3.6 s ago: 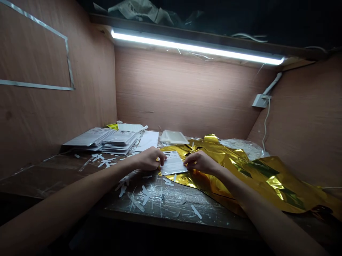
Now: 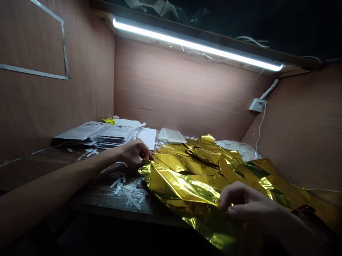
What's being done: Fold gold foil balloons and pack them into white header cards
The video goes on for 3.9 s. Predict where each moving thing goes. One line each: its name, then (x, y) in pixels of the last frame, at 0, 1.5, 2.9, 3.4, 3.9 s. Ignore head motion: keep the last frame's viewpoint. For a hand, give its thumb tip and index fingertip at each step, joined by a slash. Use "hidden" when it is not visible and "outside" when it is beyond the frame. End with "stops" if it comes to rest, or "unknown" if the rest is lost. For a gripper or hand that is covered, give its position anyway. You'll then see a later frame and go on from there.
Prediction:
gold foil balloon: (187, 196) (180, 175) (180, 170) (174, 160) (173, 165)
left hand: (144, 163)/(148, 164) (158, 185)/(171, 174) (158, 175)/(169, 175) (163, 167)/(162, 171) unknown
right hand: (229, 211)/(220, 204) (196, 194)/(185, 185) (177, 190)/(174, 173) (178, 168)/(178, 174) (175, 171)/(176, 178)

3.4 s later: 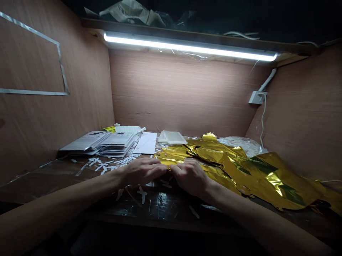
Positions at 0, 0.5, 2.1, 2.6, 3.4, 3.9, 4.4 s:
gold foil balloon: (170, 163) (170, 167) (198, 155) (188, 161) (180, 170) (176, 171) (166, 171)

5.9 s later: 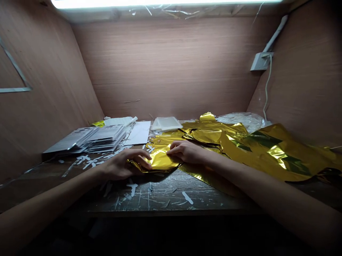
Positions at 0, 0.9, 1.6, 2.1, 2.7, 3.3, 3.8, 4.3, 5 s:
gold foil balloon: (160, 160) (170, 158) (163, 167) (162, 171) (158, 168) (166, 162) (169, 161) (168, 159) (170, 164)
left hand: (143, 175)/(151, 163) (169, 153)/(167, 155) (156, 182)/(170, 181) (150, 190)/(165, 184) (150, 191)/(164, 183) (170, 161)/(174, 158) (175, 156)/(166, 157) (169, 149)/(166, 149) (172, 155)/(176, 158)
right hand: (172, 157)/(167, 159) (174, 162)/(176, 159) (172, 164)/(176, 159) (172, 163)/(172, 156) (169, 165)/(161, 163) (175, 167)/(168, 158) (177, 167)/(168, 141) stops

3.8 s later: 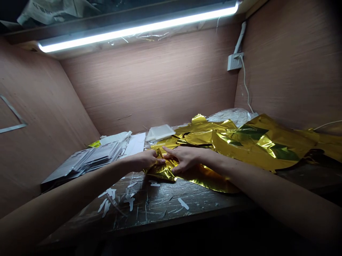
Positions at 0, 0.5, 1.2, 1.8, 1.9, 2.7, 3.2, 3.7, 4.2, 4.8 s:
gold foil balloon: (164, 169) (163, 168) (165, 172) (167, 172) (167, 172) (165, 173) (170, 173) (170, 173) (169, 175) (161, 181)
left hand: (168, 163)/(162, 166) (163, 158)/(161, 158) (165, 163)/(170, 165) (161, 171)/(166, 175) (160, 172)/(166, 175) (162, 177)/(168, 176) (165, 178)/(170, 173) (166, 178)/(168, 177) (163, 177)/(167, 176) (153, 170)/(158, 169)
right hand: (173, 173)/(161, 149) (172, 174)/(162, 146) (172, 175)/(161, 148) (172, 177)/(160, 146) (172, 177)/(160, 148) (171, 189)/(177, 188) (169, 167)/(178, 167) (166, 162)/(168, 161) (166, 164)/(164, 153) (158, 171)/(157, 173)

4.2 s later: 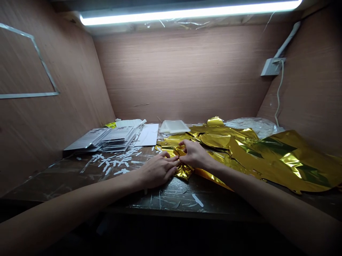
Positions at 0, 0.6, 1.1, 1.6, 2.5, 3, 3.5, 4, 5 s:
gold foil balloon: (183, 169) (175, 173) (175, 174) (176, 175) (168, 168) (169, 168) (170, 162) (171, 161) (192, 137)
white header card: (148, 134) (148, 134) (148, 134) (148, 134) (148, 134) (150, 132) (150, 131) (150, 129) (166, 147)
left hand: (178, 169)/(181, 169) (168, 161)/(173, 161) (166, 164)/(175, 166) (165, 173)/(179, 172) (155, 151)/(158, 151) (144, 145)/(144, 148) unknown
right hand: (180, 158)/(179, 146) (174, 162)/(171, 164) (185, 170)/(177, 172) (187, 171)/(177, 176) (186, 168)/(170, 171) (184, 167)/(169, 171) (182, 164)/(172, 167) (181, 164)/(172, 167) (194, 136)/(187, 136)

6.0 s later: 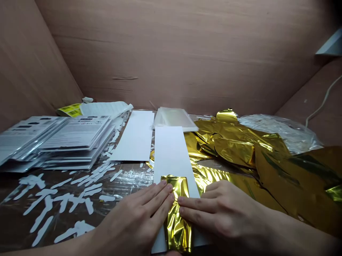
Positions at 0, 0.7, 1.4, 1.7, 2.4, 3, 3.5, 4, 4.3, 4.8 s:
gold foil balloon: (178, 213) (177, 203) (177, 203) (178, 202) (181, 214) (181, 211) (182, 227) hidden hidden hidden
white header card: (172, 169) (172, 169) (172, 169) (171, 166) (181, 182) (177, 162) (181, 187) (172, 190) (174, 192) (175, 166)
left hand: (177, 250)/(181, 200) (178, 239)/(178, 193) (184, 231)/(175, 190) (182, 235)/(177, 186) (183, 237)/(182, 204) (187, 245)/(180, 202) (184, 244)/(184, 210) (160, 189)/(145, 188) (175, 184)/(170, 176) (156, 150)/(156, 148)
right hand: (190, 221)/(184, 217) (194, 212)/(174, 204) (194, 216)/(175, 211) (191, 163)/(182, 152) (192, 162)/(185, 166) (191, 167)/(187, 165) (195, 173)/(185, 173) (186, 196)/(171, 163) (184, 195)/(180, 166) (189, 189)/(182, 170)

